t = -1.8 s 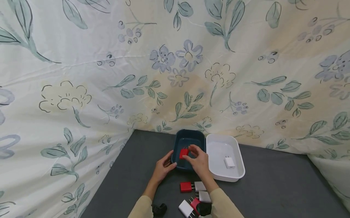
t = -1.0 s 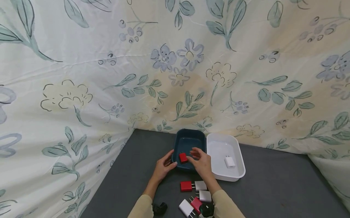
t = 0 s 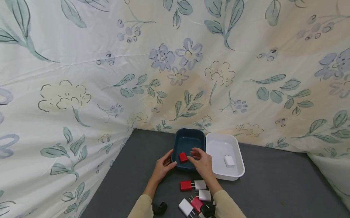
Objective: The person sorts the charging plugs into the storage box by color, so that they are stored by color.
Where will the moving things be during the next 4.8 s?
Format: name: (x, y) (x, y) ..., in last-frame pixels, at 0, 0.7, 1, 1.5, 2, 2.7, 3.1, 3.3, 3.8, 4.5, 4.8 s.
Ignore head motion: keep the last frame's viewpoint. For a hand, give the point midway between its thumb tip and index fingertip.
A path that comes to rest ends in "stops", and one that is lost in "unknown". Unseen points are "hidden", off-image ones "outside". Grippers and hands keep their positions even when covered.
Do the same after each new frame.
right hand: (190, 153) (192, 157) (191, 159) (194, 161) (194, 164) (198, 167) (201, 170) (202, 171) (202, 175) (203, 183) (203, 186)

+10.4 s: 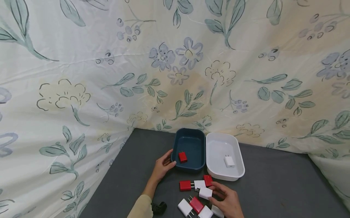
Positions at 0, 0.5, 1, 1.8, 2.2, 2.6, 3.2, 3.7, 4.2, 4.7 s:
white charging plug: (206, 193) (207, 191) (207, 188) (209, 182) (212, 178) (213, 177) (216, 173) (218, 171) (220, 169) (220, 167)
right hand: (210, 191) (212, 189) (212, 187) (215, 182) (218, 178) (220, 176) (223, 173) (225, 171) (227, 169) (227, 167)

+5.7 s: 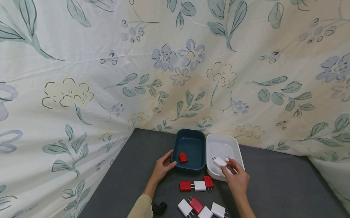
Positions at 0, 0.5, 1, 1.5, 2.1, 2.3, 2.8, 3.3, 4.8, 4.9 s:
white charging plug: (220, 163) (219, 161) (219, 159) (218, 157) (218, 155) (218, 154) (217, 152) (217, 168) stops
right hand: (227, 163) (225, 162) (225, 159) (224, 156) (224, 154) (223, 153) (223, 151) (222, 151) (220, 157) (220, 157)

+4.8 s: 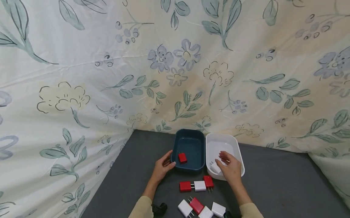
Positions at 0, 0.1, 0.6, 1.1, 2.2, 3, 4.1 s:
right hand: (219, 156) (219, 157) (220, 158) (223, 160) (225, 165) (224, 169) (221, 173)

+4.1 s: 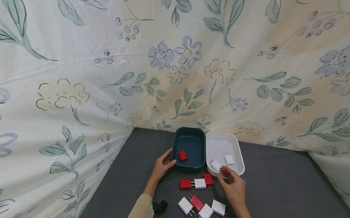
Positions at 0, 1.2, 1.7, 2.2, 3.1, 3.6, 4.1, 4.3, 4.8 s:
right hand: (221, 171) (215, 179) (214, 180) (213, 181) (211, 182) (213, 182) (216, 183) (214, 182) (212, 182)

